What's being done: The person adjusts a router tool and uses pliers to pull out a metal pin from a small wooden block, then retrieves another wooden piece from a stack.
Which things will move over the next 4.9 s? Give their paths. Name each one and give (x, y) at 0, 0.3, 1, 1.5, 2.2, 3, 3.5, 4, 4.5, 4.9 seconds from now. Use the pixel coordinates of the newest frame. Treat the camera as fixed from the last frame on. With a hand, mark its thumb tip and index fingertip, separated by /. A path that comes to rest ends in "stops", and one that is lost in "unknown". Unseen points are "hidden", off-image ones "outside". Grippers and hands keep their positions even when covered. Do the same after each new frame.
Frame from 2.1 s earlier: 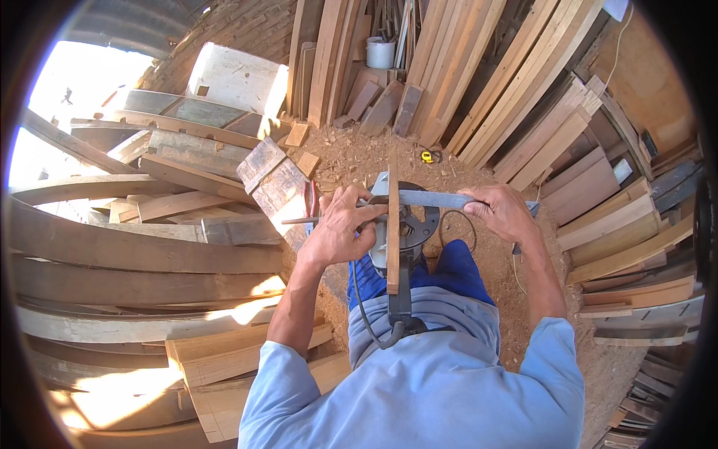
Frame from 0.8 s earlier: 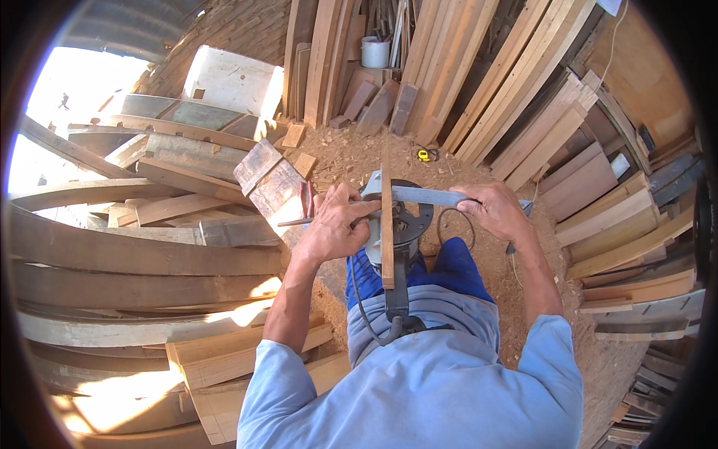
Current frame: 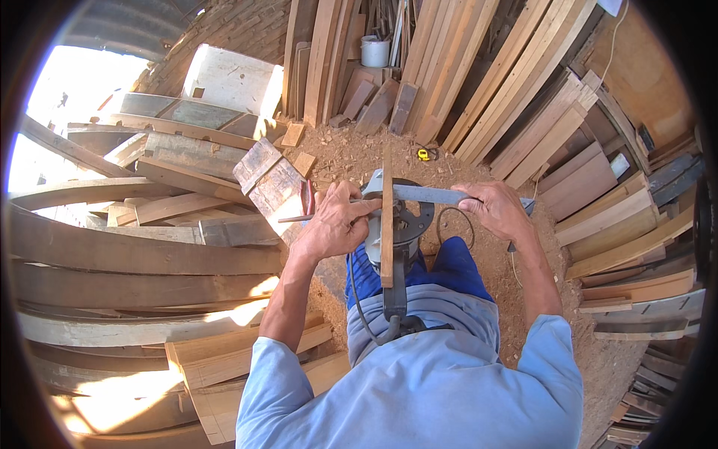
router with wooden edge guide: (393, 223) (392, 226) (393, 226) (393, 227) (394, 228) (392, 233) (378, 244) (377, 243) (383, 243) (384, 258)
metal try square: (455, 198) (456, 198) (466, 201) (462, 204) (462, 205) (441, 191) (430, 211) (478, 178) (472, 191) (484, 216)
left hand: (358, 222)/(379, 204) (357, 224)/(380, 209) (358, 227)/(380, 212) (357, 226)/(381, 212) (358, 228)/(381, 213) (355, 236)/(374, 223) (347, 313)/(347, 271) (319, 288)/(336, 256) (314, 270)/(331, 242) (317, 275)/(329, 249)
right hand: (462, 206)/(457, 190) (464, 207)/(458, 190) (463, 211)/(463, 188) (457, 215)/(456, 193) (457, 216)/(457, 195) (424, 203)/(419, 212) (415, 232)/(421, 245) (472, 180)/(457, 164) (456, 192)/(449, 183) (463, 237)/(467, 229)

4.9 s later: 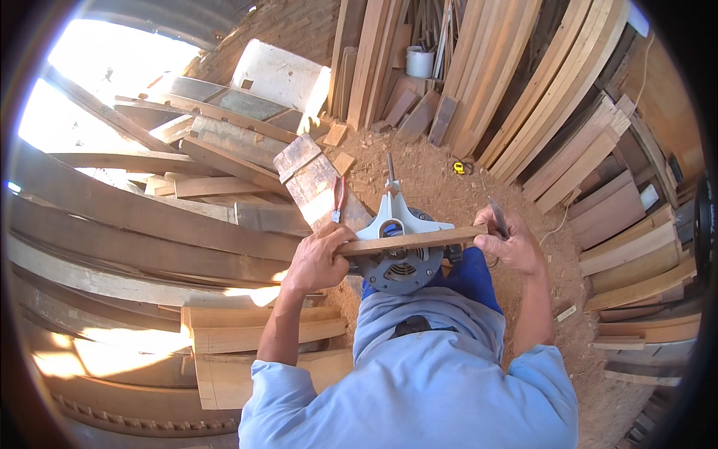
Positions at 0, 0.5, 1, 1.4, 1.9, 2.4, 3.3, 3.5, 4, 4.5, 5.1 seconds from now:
router with wooden edge guide: (399, 250) (395, 249) (379, 236) (384, 226) (392, 216) (376, 216) (388, 221) (381, 220) (380, 228) stops
metal try square: (499, 223) (492, 218) (464, 249) (437, 275) (411, 275) (635, 334) (566, 386) (566, 386) hidden hidden hidden
left hand: (336, 259)/(351, 236) (339, 257)/(333, 244) (325, 224)/(318, 203) (336, 202)/(343, 207) (380, 188)/(360, 190) (368, 176)/(346, 171) (376, 182)/(362, 186) (368, 186)/(357, 188) (366, 200)/(355, 196) stops
right hand: (475, 239)/(481, 233) (457, 243)/(474, 231) (440, 270)/(457, 264) (429, 283)/(442, 272) (409, 284)/(430, 269) (587, 357)/(582, 370) (540, 400)/(543, 408) (535, 305)/(536, 303) (445, 203)/(430, 202) (440, 207)/(429, 207) (437, 206)/(432, 202)

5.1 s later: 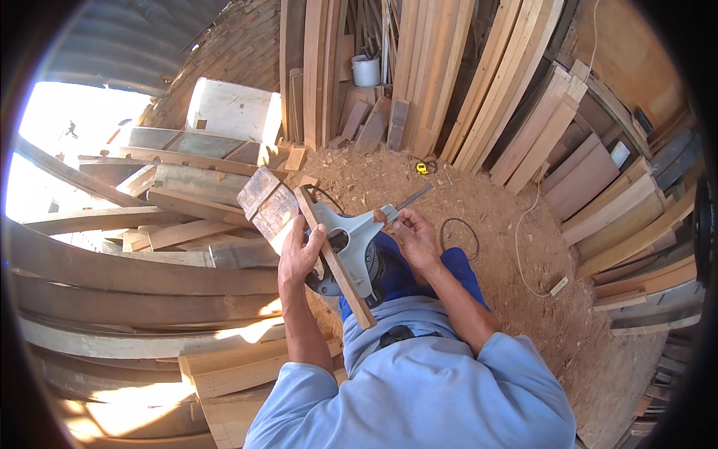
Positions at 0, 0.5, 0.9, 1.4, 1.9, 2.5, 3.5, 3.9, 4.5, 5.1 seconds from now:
router with wooden edge guide: (344, 251) (342, 254) (343, 253) (341, 261) (345, 266) (343, 266) (373, 238) (380, 241) (390, 228) (395, 229)
left hand: (322, 226)/(313, 227) (319, 229)/(312, 222) (320, 230)/(313, 222) (319, 235)/(310, 232) (325, 239)/(319, 228) (322, 242)/(315, 235) (335, 227)/(343, 209) (340, 230)/(352, 207) (349, 216)/(356, 197) (363, 214)/(368, 195)
right hand: (397, 219)/(391, 215) (403, 215)/(391, 222) (400, 211)/(392, 223) (401, 219)/(394, 234) (412, 230)/(391, 239) (412, 230)/(398, 247) (421, 205)/(411, 209) (429, 207)/(427, 219) (425, 190)/(411, 190) (429, 188)/(412, 188)

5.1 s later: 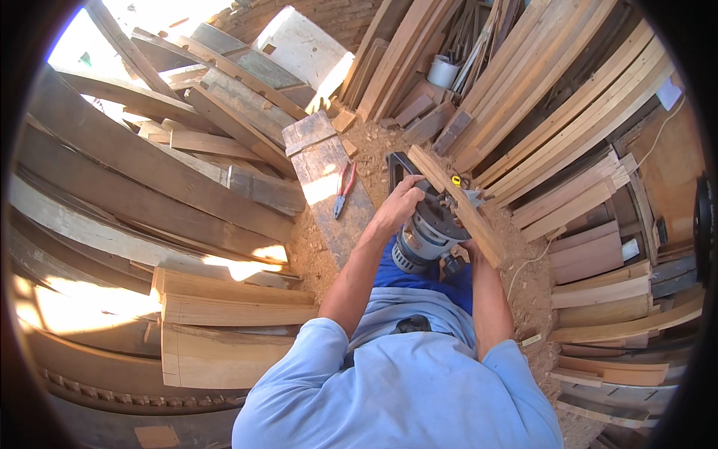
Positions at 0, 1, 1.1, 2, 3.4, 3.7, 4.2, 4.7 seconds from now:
router with wooden edge guide: (436, 222) (405, 246) (405, 246) (355, 230) (350, 231) stops
left hand: (420, 195)/(427, 181) (401, 218)/(386, 209) (398, 219)/(384, 210) (334, 205)/(332, 194) (341, 211)/(329, 196) (340, 209)/(329, 194) (338, 203)/(327, 191) (340, 212)/(331, 196)
right hand: (477, 199)/(463, 192) (476, 237)/(459, 239) (475, 235)/(457, 239) (426, 192)/(409, 199) (407, 214)/(389, 221) (406, 210)/(388, 217) (433, 212)/(424, 217) (368, 199)/(363, 196)

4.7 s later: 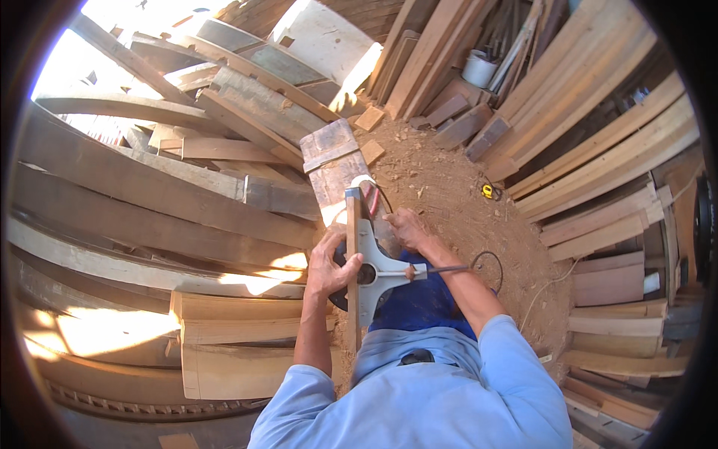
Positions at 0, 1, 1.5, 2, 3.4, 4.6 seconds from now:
router with wooden edge guide: (366, 273) (351, 273) (352, 272) (349, 273) (350, 262) (364, 252)
red-handled pliers: (371, 202) (371, 227) (370, 227) (369, 207) (425, 225) (417, 277)
left hand: (358, 256)/(350, 235) (341, 255)/(334, 236) (341, 256)/(334, 237) (339, 259)/(334, 238) (323, 239)/(323, 230) (346, 229)/(336, 226)
right hand: (392, 225)/(387, 220) (382, 222)/(385, 217) (381, 226)/(384, 218) (378, 228)/(378, 225) (420, 231)/(415, 232) (402, 296)/(394, 276)

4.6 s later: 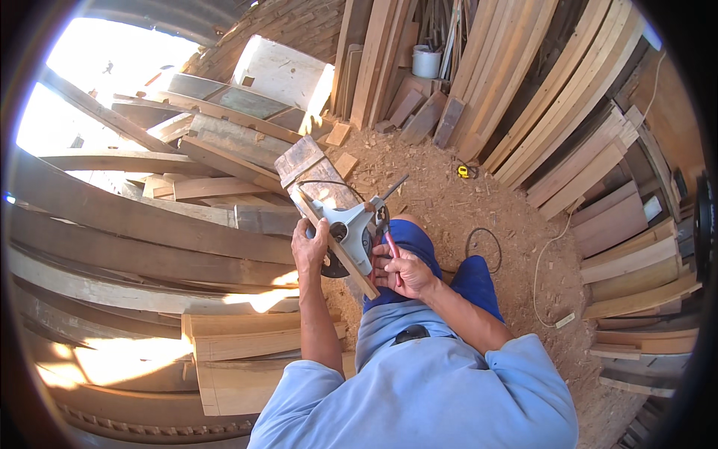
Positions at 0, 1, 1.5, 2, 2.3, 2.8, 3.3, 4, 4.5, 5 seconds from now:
router with wooden edge guide: (346, 239) (345, 241) (343, 239) (335, 225) (336, 224) (337, 227) (340, 234) (347, 247) (347, 250) (338, 249)
red-handled pliers: (385, 237) (385, 237) (385, 237) (375, 226) (375, 224) (375, 228) (384, 236) (368, 204) (331, 203) (331, 203)
left hand: (323, 221)/(316, 222) (322, 223)/(313, 221) (322, 221)/(314, 221) (313, 206)/(307, 210) (316, 205)/(308, 210) (317, 207)/(310, 211) (318, 212)/(310, 214) (340, 232)/(332, 214) (341, 237)/(332, 218) (330, 228)/(320, 219)
right hand: (387, 268)/(375, 252) (385, 268)/(387, 258) (386, 264)/(383, 256) (375, 245)/(369, 240) (374, 243)/(369, 238) (376, 246)/(373, 241) (388, 255)/(382, 253) (380, 210)/(385, 207) (378, 213)/(375, 206) (480, 271)/(484, 273)

